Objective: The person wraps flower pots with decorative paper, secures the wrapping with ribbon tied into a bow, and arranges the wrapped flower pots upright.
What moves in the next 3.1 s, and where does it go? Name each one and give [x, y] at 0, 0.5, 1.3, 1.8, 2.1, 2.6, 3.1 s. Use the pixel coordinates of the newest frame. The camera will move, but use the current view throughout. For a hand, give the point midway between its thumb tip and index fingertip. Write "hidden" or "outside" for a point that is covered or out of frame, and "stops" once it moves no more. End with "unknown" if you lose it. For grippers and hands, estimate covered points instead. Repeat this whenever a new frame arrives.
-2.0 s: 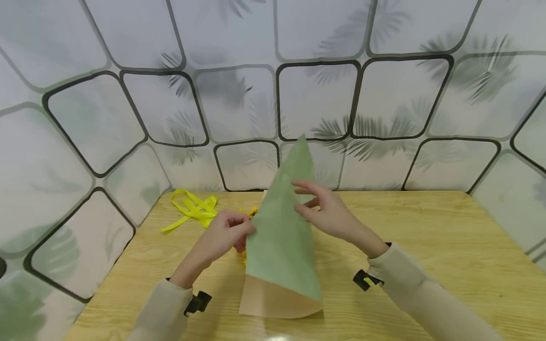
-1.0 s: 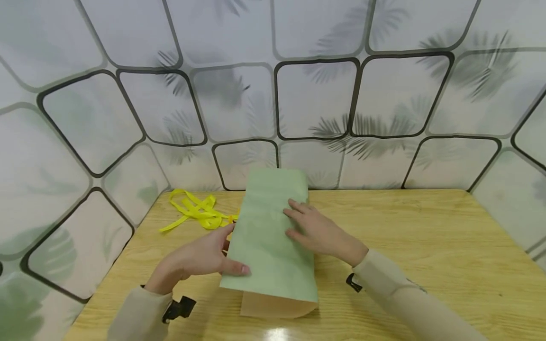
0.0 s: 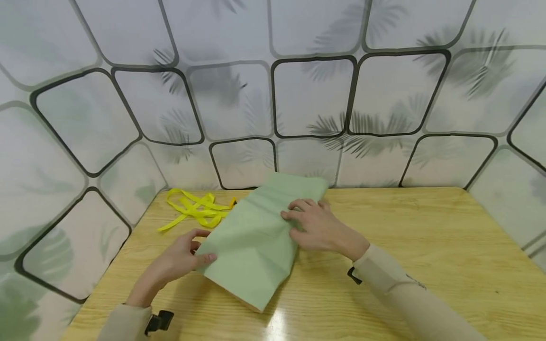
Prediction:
green and peach wrapping paper: [261, 237] [257, 232] [259, 228] [262, 221] [267, 216] [278, 215] [286, 218]
pot of yellow sunflowers: [233, 203] [239, 193] [245, 187] [245, 187] [248, 187] [265, 179] [276, 180]
left hand: [215, 244] [206, 231] [227, 218] [278, 232] [278, 227] stops
right hand: [286, 221] [286, 222] [282, 218] [282, 218] [291, 216] [294, 216] [296, 224]

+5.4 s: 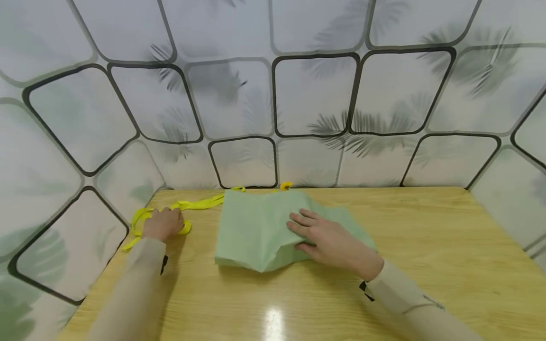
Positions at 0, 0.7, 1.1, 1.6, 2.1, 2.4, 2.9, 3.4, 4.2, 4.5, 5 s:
right hand: [292, 235] [292, 236] [298, 237] [296, 235] [297, 233] [294, 238] [291, 242] [293, 236] [305, 231] [286, 228] [282, 231]

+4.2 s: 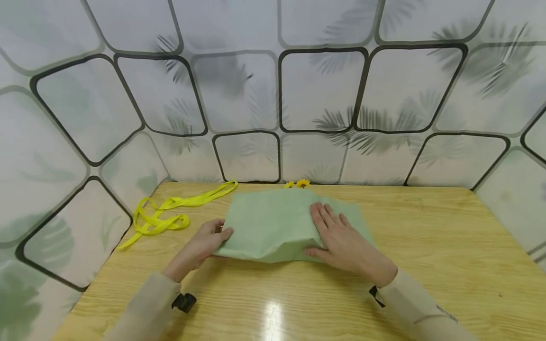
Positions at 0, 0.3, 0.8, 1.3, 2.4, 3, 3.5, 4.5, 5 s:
green and peach wrapping paper: [291, 226] [286, 228] [286, 225] [288, 224] [291, 224] [296, 222] [312, 217] [322, 222] [325, 223]
pot of yellow sunflowers: [299, 184] [299, 184] [297, 184] [298, 185] [300, 185] [304, 184] [283, 192] [296, 190] [292, 189]
left hand: [233, 227] [232, 225] [232, 210] [237, 203] [265, 236] [271, 230] [300, 224] [313, 228] [314, 234]
right hand: [308, 227] [289, 224] [285, 227] [285, 229] [299, 227] [305, 227] [309, 228] [321, 226] [339, 211]

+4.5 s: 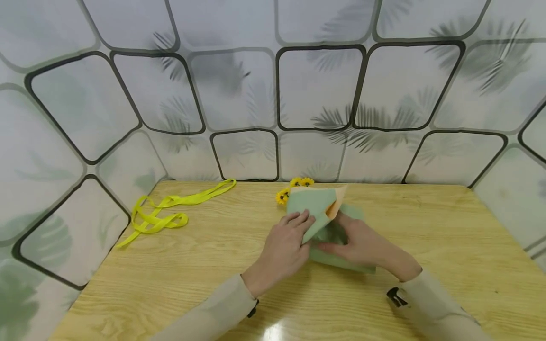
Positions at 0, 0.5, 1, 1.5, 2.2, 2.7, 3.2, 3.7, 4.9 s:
green and peach wrapping paper: [320, 220] [323, 221] [325, 225] [323, 226] [324, 227] [325, 228] [330, 228] [329, 229] [318, 224]
left hand: [310, 226] [312, 233] [321, 233] [314, 234] [317, 230] [320, 232] stops
right hand: [319, 224] [337, 209] [339, 219] [333, 220] [340, 220] [356, 228] [354, 229] [340, 226] [331, 217]

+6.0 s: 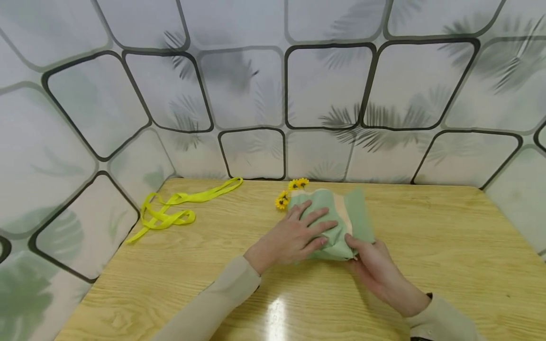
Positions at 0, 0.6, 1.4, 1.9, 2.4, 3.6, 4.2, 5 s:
green and peach wrapping paper: [331, 223] [326, 223] [316, 215] [313, 221] [311, 217] [314, 226] stops
pot of yellow sunflowers: [291, 189] [289, 189] [294, 187] [295, 186] [303, 184] [303, 186] [306, 185] [300, 188]
left hand: [331, 232] [324, 230] [316, 216] [313, 200] [302, 201] [309, 201] [316, 221] [316, 238]
right hand: [344, 231] [336, 234] [327, 231] [322, 233] [312, 240] [315, 224] [318, 226] [323, 233]

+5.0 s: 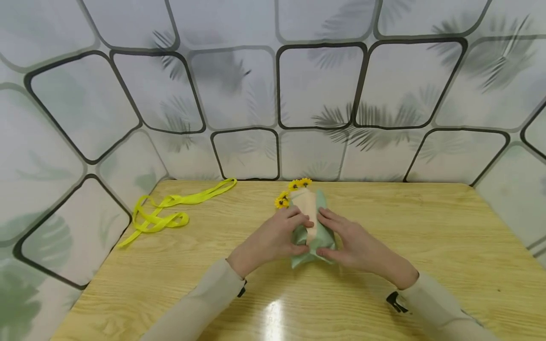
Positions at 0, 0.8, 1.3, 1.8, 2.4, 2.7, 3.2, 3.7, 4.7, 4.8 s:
yellow ribbon: [167, 211] [167, 211] [167, 211] [167, 211] [167, 211] [167, 211] [167, 211] [167, 217] [171, 189] [180, 188]
left hand: [311, 238] [311, 239] [310, 237] [307, 237] [308, 240] [308, 240] [192, 204] [144, 236] [84, 106] [115, 108]

